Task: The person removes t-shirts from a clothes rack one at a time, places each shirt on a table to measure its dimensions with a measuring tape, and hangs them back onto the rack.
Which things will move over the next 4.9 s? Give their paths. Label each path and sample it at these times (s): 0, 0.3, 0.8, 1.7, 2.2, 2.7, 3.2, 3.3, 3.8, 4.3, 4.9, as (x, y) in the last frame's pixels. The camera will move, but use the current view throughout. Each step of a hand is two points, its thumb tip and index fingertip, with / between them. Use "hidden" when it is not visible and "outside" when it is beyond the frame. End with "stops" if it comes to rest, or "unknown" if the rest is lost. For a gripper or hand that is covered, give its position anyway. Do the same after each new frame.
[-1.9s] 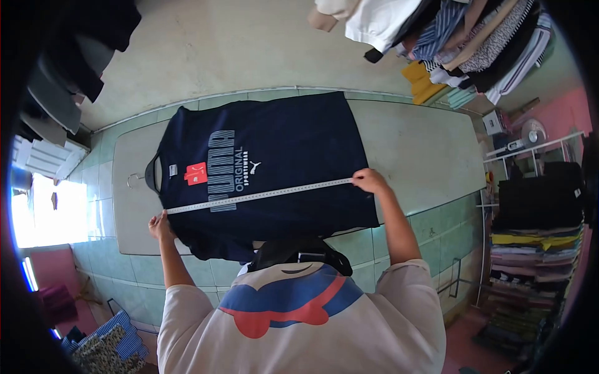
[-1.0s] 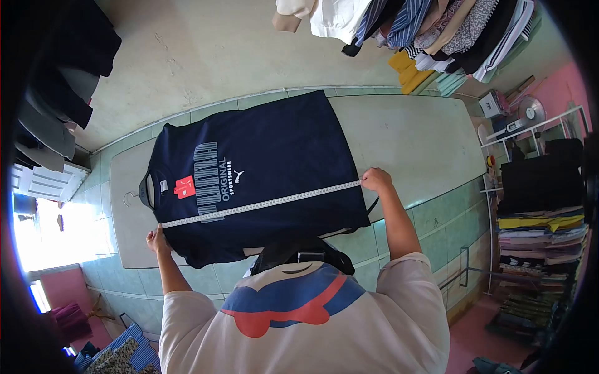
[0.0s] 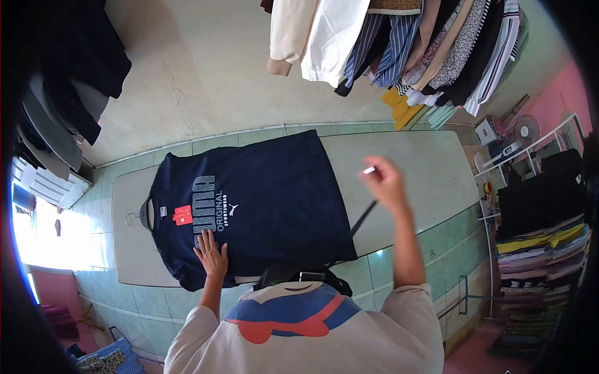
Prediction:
navy Puma t-shirt on a hanger: (245, 210) (245, 210) (245, 210) (215, 229) (180, 281) (144, 298) (98, 270) (90, 264) (63, 253) (28, 223) hidden
retractable measuring tape with black strap: (371, 173) (479, 149) (385, 196) (379, 199) stops
left hand: (225, 245)/(208, 231) (224, 247)/(209, 232) (217, 247)/(204, 234) (141, 237)/(138, 234) (135, 276)/(127, 269) (102, 282)/(98, 273) unknown
right hand: (361, 172)/(366, 162) (474, 140)/(477, 131) (369, 192)/(377, 184) (279, 280)/(282, 274) (200, 304)/(209, 305) (172, 321)/(175, 319) unknown

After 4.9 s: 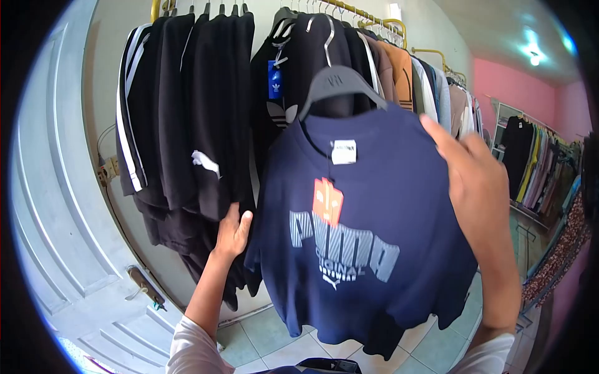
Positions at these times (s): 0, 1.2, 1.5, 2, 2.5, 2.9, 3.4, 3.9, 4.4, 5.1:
navy Puma t-shirt on a hanger: (360, 238) (291, 119) (284, 38) (284, 38) (284, 38) (284, 38) (284, 38) hidden hidden hidden
black Adidas t-shirt on a hanger: hidden hidden hidden (282, 118) (305, 129) (343, 263) (449, 333) (494, 321) (516, 286) (523, 236)
left hand: (247, 213)/(235, 196) (244, 261)/(235, 232) (246, 267)/(238, 238) (244, 285)/(236, 262) (261, 291)/(254, 271) (312, 280)/(311, 272) (433, 293)/(430, 285) (487, 296)/(486, 288) (513, 262)/(511, 257) (510, 228)/(506, 227)
right hand: (456, 158)/(437, 127) (289, 18)/(290, 17) (241, 4)/(250, 7) (271, 18)/(275, 17) (327, 69)/(344, 70) (418, 281)/(424, 280) (487, 322)/(492, 320) (518, 314)/(525, 309) (542, 279)/(545, 275) (537, 224)/(540, 220)

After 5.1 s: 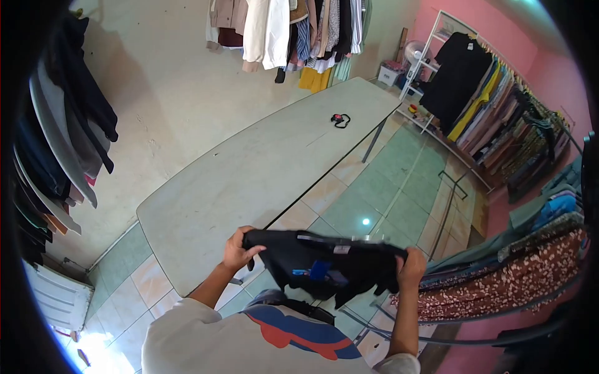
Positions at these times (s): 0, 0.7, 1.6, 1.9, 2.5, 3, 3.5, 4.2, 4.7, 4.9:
black Adidas t-shirt on a hanger: (323, 269) (326, 180) (285, 154) (286, 157) (286, 157) (291, 164) (289, 166) (295, 159) (292, 163) (291, 167)
left hand: (263, 246)/(254, 238) (255, 217)/(258, 214) (262, 169)/(246, 163) (283, 177)/(265, 174) (267, 194)/(257, 195) (265, 217)/(266, 221) (278, 186)/(262, 179) (271, 178)/(254, 174) (264, 178)/(246, 176) (264, 177)/(246, 175)
right hand: (393, 255)/(406, 249) (385, 146)/(391, 140) (277, 115)/(280, 112) (319, 118)/(318, 110) (348, 124)/(350, 119) (355, 142)/(355, 143) (341, 124)/(348, 125) (344, 121)/(346, 110) (325, 120)/(318, 122) (333, 113)/(334, 111)

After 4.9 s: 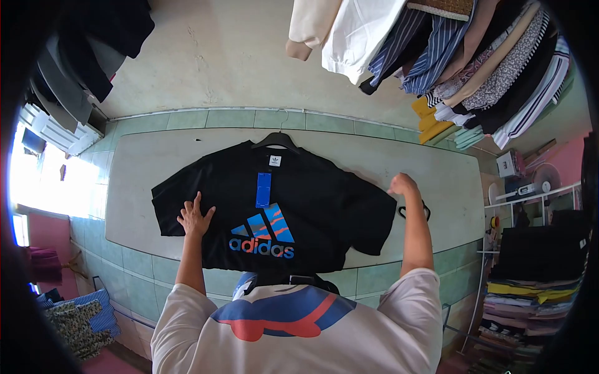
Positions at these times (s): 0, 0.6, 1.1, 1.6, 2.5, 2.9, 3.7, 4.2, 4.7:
black Adidas t-shirt on a hanger: (269, 213) (260, 202) (260, 202) (256, 205) (254, 205) (249, 205) (255, 208) stops
left hand: (213, 210)/(198, 192) (208, 175)/(194, 159) (199, 175)/(189, 161) (156, 178)/(151, 171) (144, 179)/(143, 186) (174, 194)/(163, 180) (187, 256)/(185, 255) (181, 250)/(179, 253) (203, 236)/(191, 216)
right hand: (386, 193)/(391, 190) (322, 181)/(336, 165) (350, 186)/(367, 176) (335, 204)/(351, 191) unknown

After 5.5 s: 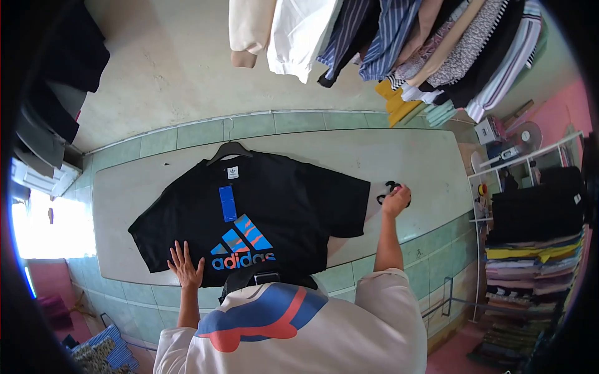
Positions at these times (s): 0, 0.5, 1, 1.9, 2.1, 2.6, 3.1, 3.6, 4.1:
retractable measuring tape with black strap: (395, 191) (446, 213) (250, 235) (217, 194) (231, 184) (236, 180) (220, 190) (183, 178) (186, 174)
right hand: (391, 189)/(400, 183) (454, 204)/(452, 199) (257, 232)/(258, 225) (270, 193)/(271, 191) (299, 177)/(301, 176) (311, 169)/(313, 168) (231, 189)/(233, 186) (201, 169)/(204, 168) (208, 161)/(211, 159)

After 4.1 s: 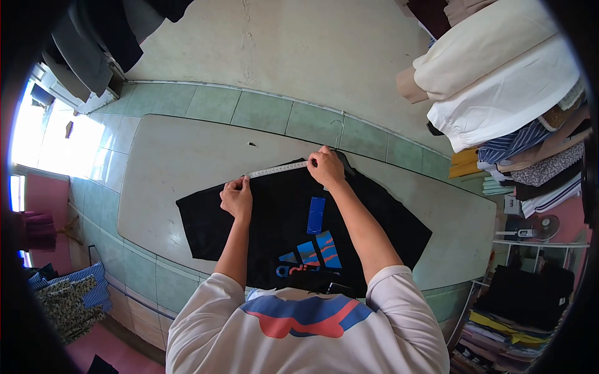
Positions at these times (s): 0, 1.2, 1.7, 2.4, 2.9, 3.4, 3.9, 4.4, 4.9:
retractable measuring tape with black strap: (281, 168) (417, 279) (419, 263) (395, 235) (378, 203) (379, 202) (402, 239) (396, 234) (392, 245)
left hand: (245, 177)/(244, 181) (304, 226)/(301, 201) unknown
right hand: (309, 163)/(312, 162) (416, 279)/(424, 267) (413, 251)/(421, 235) (397, 237)/(401, 232) (397, 216)/(401, 216) (400, 214)/(403, 214) (406, 250)/(405, 249) (399, 258)/(396, 259) (390, 283)/(390, 282)

